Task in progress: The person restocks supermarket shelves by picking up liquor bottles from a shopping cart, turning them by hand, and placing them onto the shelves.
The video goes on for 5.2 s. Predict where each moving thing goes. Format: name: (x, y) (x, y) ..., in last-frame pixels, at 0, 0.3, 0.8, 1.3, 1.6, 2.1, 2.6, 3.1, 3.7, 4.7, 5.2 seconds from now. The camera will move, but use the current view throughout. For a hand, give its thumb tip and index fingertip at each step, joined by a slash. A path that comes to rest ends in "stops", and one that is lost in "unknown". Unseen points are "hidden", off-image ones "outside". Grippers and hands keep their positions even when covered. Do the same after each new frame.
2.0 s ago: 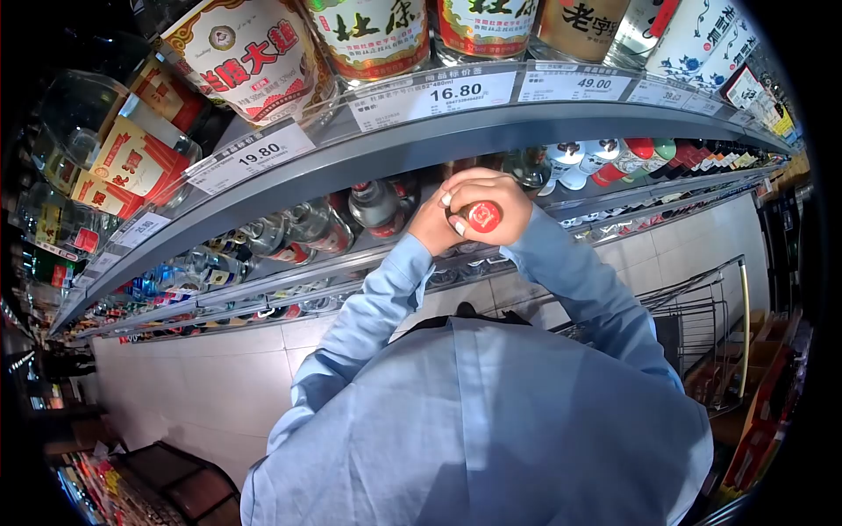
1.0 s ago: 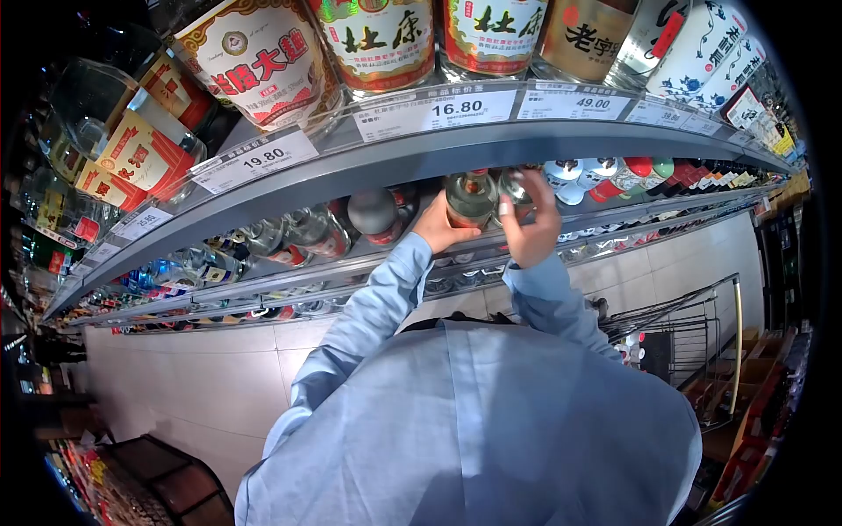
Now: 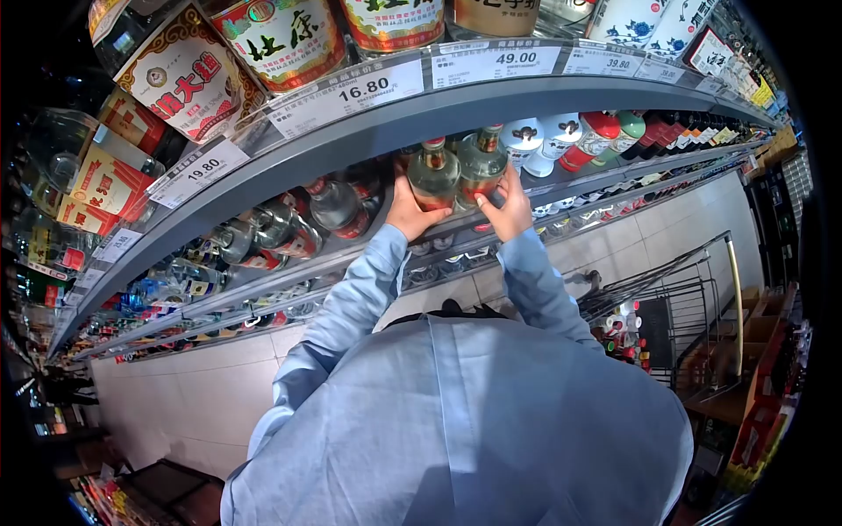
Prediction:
wire shopping cart: (667, 322) (667, 322) (667, 322) (667, 322) (667, 322) (667, 322) (667, 322) (641, 367) (625, 387) (593, 396) (600, 389)
gold-capped bottle with white label: hidden hidden hidden hidden hidden hidden hidden (559, 396) (559, 396) (532, 401) (520, 406)
left hand: (450, 213)/(403, 162) (451, 212)/(419, 169) (451, 212)/(413, 166) (450, 208)/(414, 167) (447, 212)/(402, 162) (436, 265)/(437, 253) (499, 334)/(504, 326) (506, 384)/(520, 368) (490, 386)/(507, 374) (480, 400)/(493, 384) (485, 410)/(496, 399)
right hand: (479, 197)/(507, 159) (479, 197)/(505, 159) (468, 199)/(497, 163) (468, 195)/(498, 165) (469, 197)/(503, 162) (524, 270)/(526, 267) (522, 343)/(524, 340) (529, 416)/(527, 412) (514, 420)/(514, 422) (540, 405)/(552, 402) (517, 407)/(524, 401)

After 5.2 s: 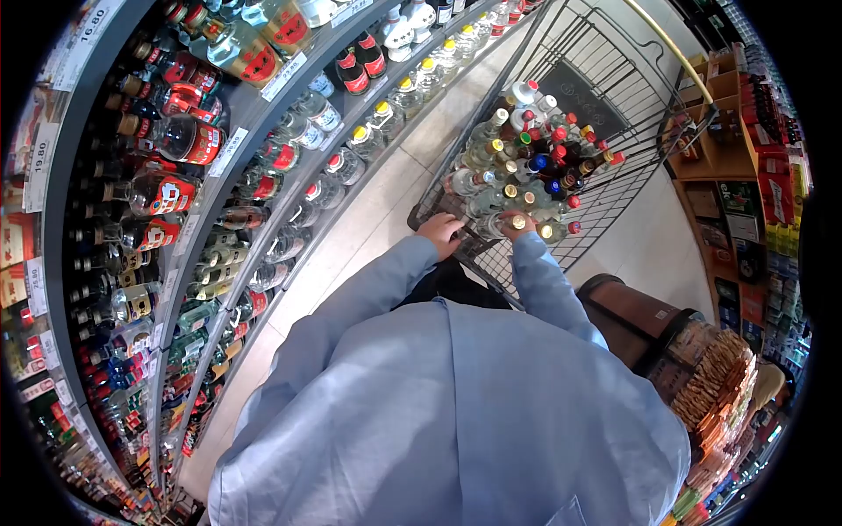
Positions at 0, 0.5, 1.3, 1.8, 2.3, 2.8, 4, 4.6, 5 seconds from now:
wire shopping cart: (559, 142) (562, 139) (567, 118) stops
gold-capped bottle with white label: (501, 225) (499, 231) (512, 218) (383, 249) (292, 284) (310, 292) (353, 91) (344, 100) (334, 97)
left hand: (458, 243)/(463, 225) (447, 239)/(451, 224) (462, 274)/(477, 215) (331, 279)/(371, 266) (212, 340)/(257, 301) (256, 319)/(285, 301) (334, 106)/(350, 100) (324, 101)/(336, 89) (325, 104)/(332, 93)
right hand: (497, 226)/(501, 217) (489, 234)/(492, 227) (590, 116)/(582, 142) (421, 87)/(420, 97) (305, 107)/(308, 130) (311, 178)/(316, 197) (322, 80)/(334, 79) (329, 90)/(327, 81) (321, 88)/(320, 80)

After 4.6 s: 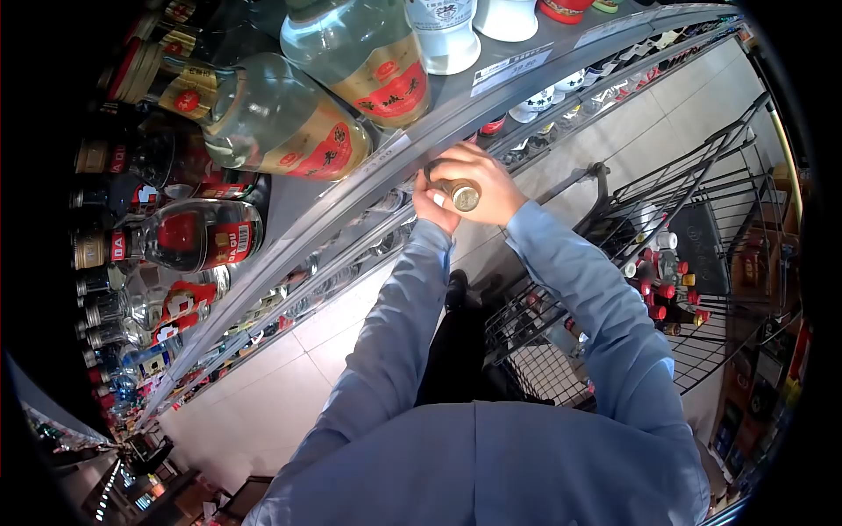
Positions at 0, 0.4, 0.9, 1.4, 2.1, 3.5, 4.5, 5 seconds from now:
wire shopping cart: (651, 263) (651, 263) (651, 263) (651, 263) (651, 263) (667, 358) (658, 363) (643, 372)
gold-capped bottle with white label: (451, 192) (437, 175) hidden hidden hidden hidden hidden hidden
clear bottle with yellow-gold cap: hidden hidden hidden hidden hidden (590, 378) (592, 379) (581, 392)
left hand: (419, 170)/(440, 157) (419, 171)/(432, 158) (408, 207)/(412, 203) (382, 197)/(379, 200) (371, 200)/(351, 187) (506, 349)/(510, 321) (492, 359)/(484, 335) (479, 371)/(480, 355)
right hand: (437, 191)/(438, 173) (424, 173)/(424, 154) (414, 134)/(410, 129) (416, 142)/(417, 136) (376, 165)/(379, 152) (588, 398)/(593, 386) (584, 378)/(594, 370) (575, 398)/(586, 390)

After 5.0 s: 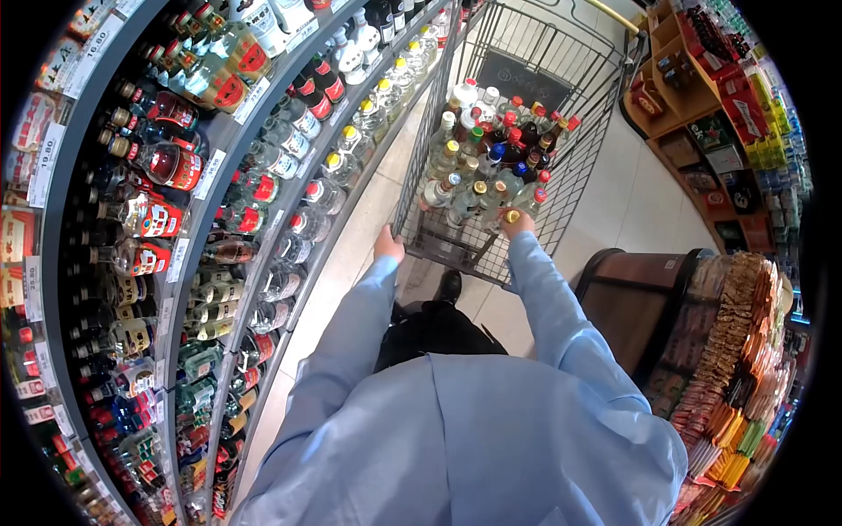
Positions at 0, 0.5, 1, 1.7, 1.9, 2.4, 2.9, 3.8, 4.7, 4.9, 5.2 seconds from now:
wire shopping cart: (509, 142) (491, 159) (491, 162) (486, 150) (459, 106) stops
clear bottle with yellow-gold cap: (504, 218) (497, 232) (481, 250) (481, 250) (481, 250) hidden hidden hidden hidden hidden hidden
red-capped bottle with green label: (531, 200) (531, 200) (517, 218) (525, 245) (522, 246) (364, 277) (228, 373) (188, 434) (191, 460) (187, 450) (176, 449)
left hand: (397, 234)/(391, 223) (383, 258)/(377, 245) (374, 277)/(365, 265) (402, 271)/(385, 247) (460, 310)/(445, 242) (365, 351)/(315, 291) (186, 447)/(209, 384) (197, 486)/(189, 434) (187, 490)/(191, 468) (186, 484)/(186, 460) (182, 484)/(177, 455)
right hand: (499, 221)/(505, 212) (503, 236)/(515, 220) (506, 232)/(518, 213) (514, 232)/(519, 233) (556, 215)/(554, 217) (285, 281)/(308, 257) (140, 266)/(145, 278) (98, 369)/(106, 372) (124, 415)/(132, 420) (123, 400)/(134, 408) (119, 404)/(125, 408)

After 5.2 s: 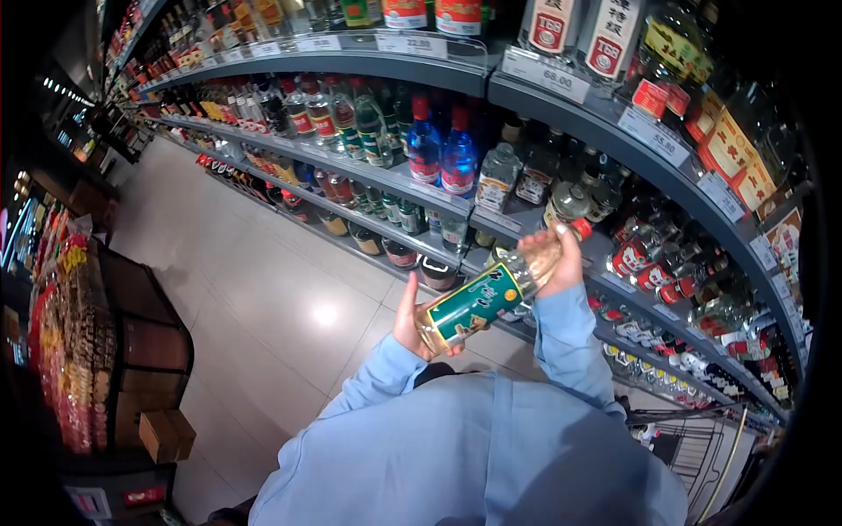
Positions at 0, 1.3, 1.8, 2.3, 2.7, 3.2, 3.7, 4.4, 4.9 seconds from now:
red-capped bottle with green label: (489, 295) (415, 161) (413, 155) (413, 146) (404, 138) (409, 135) (401, 144) stops
left hand: (410, 273)/(478, 292) (374, 161)/(387, 155) (370, 160)/(384, 152) (371, 161)/(388, 157) (372, 164)/(390, 160) (367, 165)/(384, 159) (344, 163)/(359, 152) (362, 196)/(368, 193) (377, 176)/(367, 151)
right hand: (561, 222)/(551, 228) (340, 119)/(339, 119) (357, 116)/(359, 117) (380, 106)/(384, 93) (378, 82)/(383, 74) (383, 80)/(386, 77) (377, 133)/(391, 110) (412, 226)/(414, 219) (342, 104)/(342, 85)

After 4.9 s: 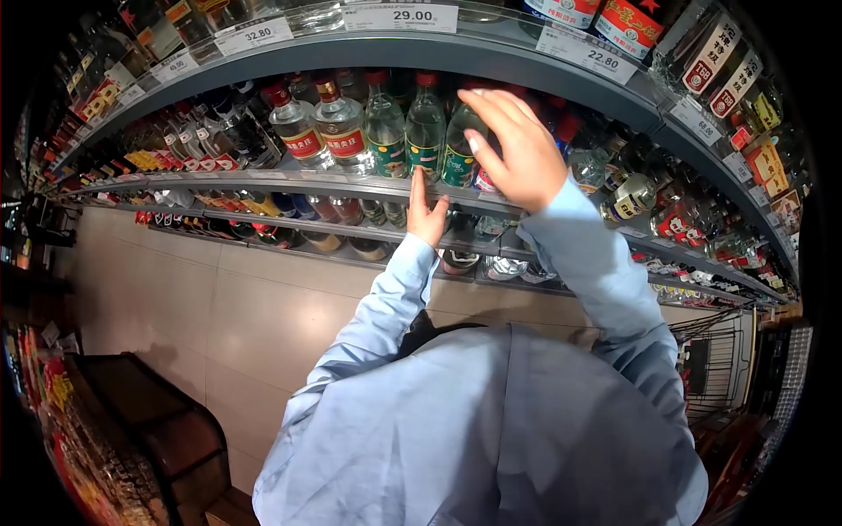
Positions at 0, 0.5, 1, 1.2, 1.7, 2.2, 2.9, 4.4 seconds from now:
red-capped bottle with green label: (425, 129) (421, 137) (421, 135) (421, 135) (416, 145) (416, 145) (418, 138) (426, 131)
left hand: (446, 198)/(418, 167) (423, 194)/(410, 177) (423, 193)/(415, 177) (422, 193)/(416, 177) (388, 185)/(381, 174) (389, 187)/(387, 174) (401, 194)/(406, 180) (446, 193)/(452, 178)
right hand: (475, 129)/(472, 96) (404, 69)/(410, 51) (408, 82)/(411, 74) (408, 84)/(412, 74) (353, 75)/(359, 51) (364, 82)/(372, 69) (408, 81)/(412, 63) (472, 94)/(482, 68)

